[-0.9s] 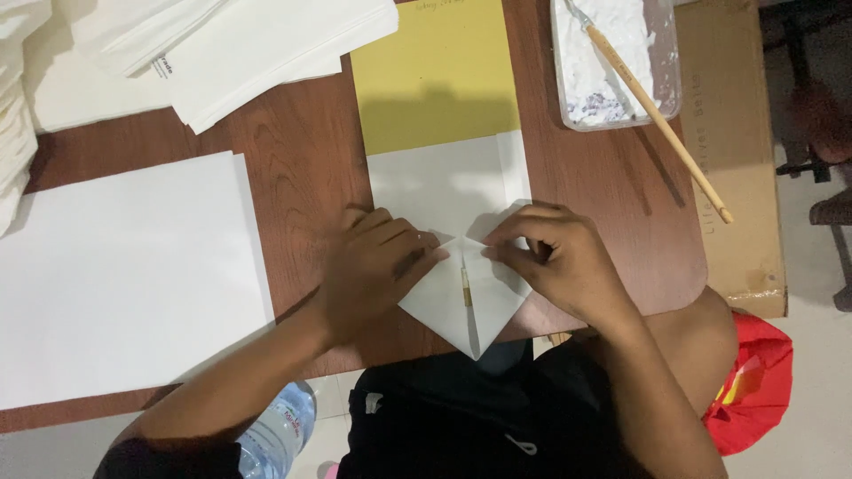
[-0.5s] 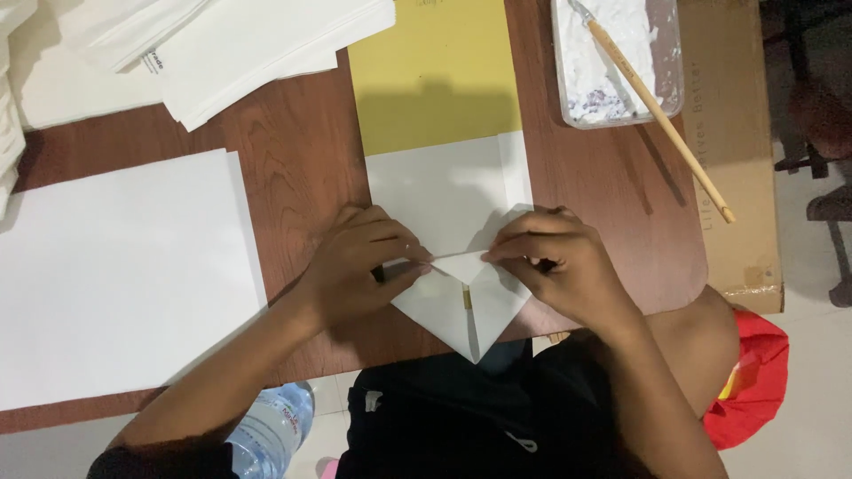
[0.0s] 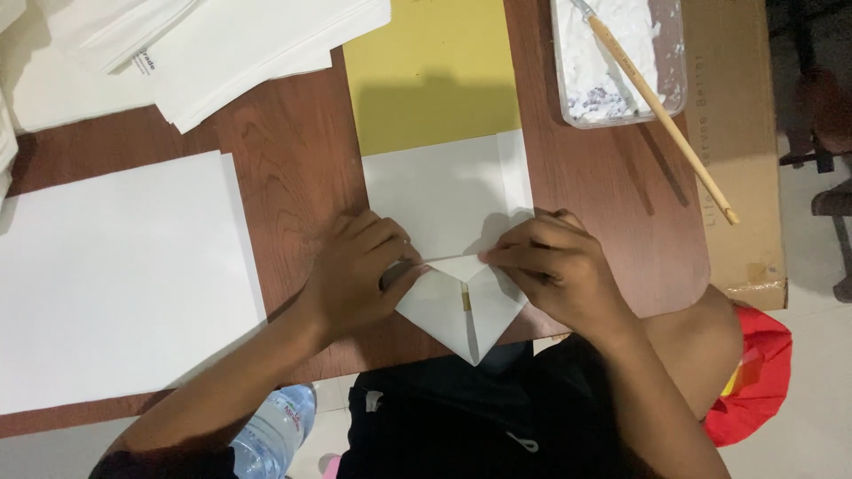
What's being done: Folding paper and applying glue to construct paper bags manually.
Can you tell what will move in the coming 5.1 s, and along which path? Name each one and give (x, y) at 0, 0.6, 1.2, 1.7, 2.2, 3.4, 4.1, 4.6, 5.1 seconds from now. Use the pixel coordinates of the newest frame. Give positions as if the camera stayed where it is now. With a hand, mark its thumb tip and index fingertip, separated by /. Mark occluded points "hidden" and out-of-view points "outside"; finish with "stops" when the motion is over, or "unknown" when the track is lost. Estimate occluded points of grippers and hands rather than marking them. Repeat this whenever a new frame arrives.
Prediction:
white folded paper bag: (453, 238) (457, 247) (456, 248) (455, 256) (455, 256) (447, 259) stops
yellow cardboard template: (431, 72) (446, 76) (445, 74) (454, 78) (453, 77) (421, 95) stops
left hand: (421, 263)/(413, 263) (419, 262)/(413, 268) (411, 277)/(413, 274) (446, 288)/(432, 271) (447, 296)/(442, 299) (419, 308)/(410, 302) (442, 286)/(402, 284) (441, 286)/(442, 297) (441, 289)/(440, 293)
right hand: (496, 257)/(492, 259) (497, 266)/(489, 273) (497, 269)/(487, 276) (517, 292)/(501, 299) (513, 285)/(518, 301) (482, 319)/(473, 313) (455, 312)/(469, 314) (470, 280)/(511, 208) (475, 272)/(516, 204)

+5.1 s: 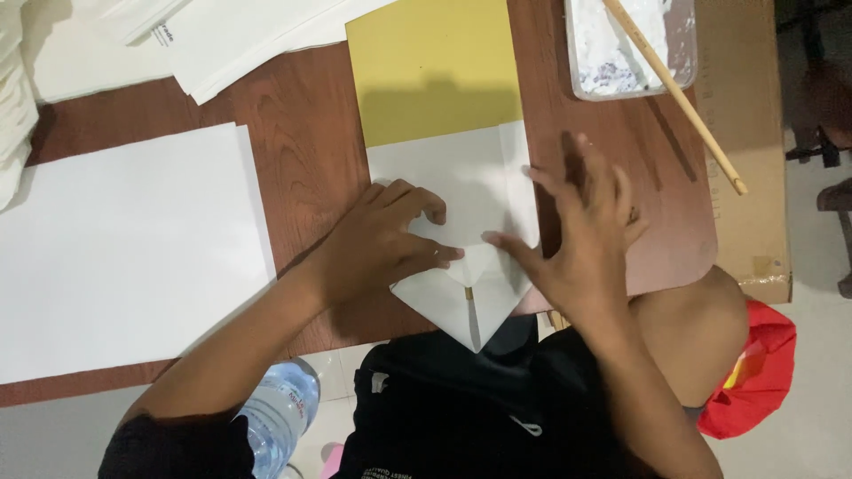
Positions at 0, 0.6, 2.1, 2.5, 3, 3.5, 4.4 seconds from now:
white folded paper bag: (459, 229) (456, 230) (465, 236) (461, 247) (444, 264) (434, 266) (443, 239)
yellow cardboard template: (434, 67) (436, 67) (456, 63) (450, 82) (406, 116) (383, 123) (410, 68)
left hand: (452, 259)/(451, 264) (443, 258)/(439, 198) (441, 289)/(449, 245) (446, 285)/(445, 256) (459, 265)/(455, 257) (429, 260)/(435, 234) (443, 267)/(447, 233)
right hand: (485, 243)/(527, 174) (452, 306)/(448, 278) (522, 268)/(536, 254) (514, 287)/(522, 276) (497, 308)/(498, 296) (488, 298)/(489, 285) (725, 88)/(691, 96)

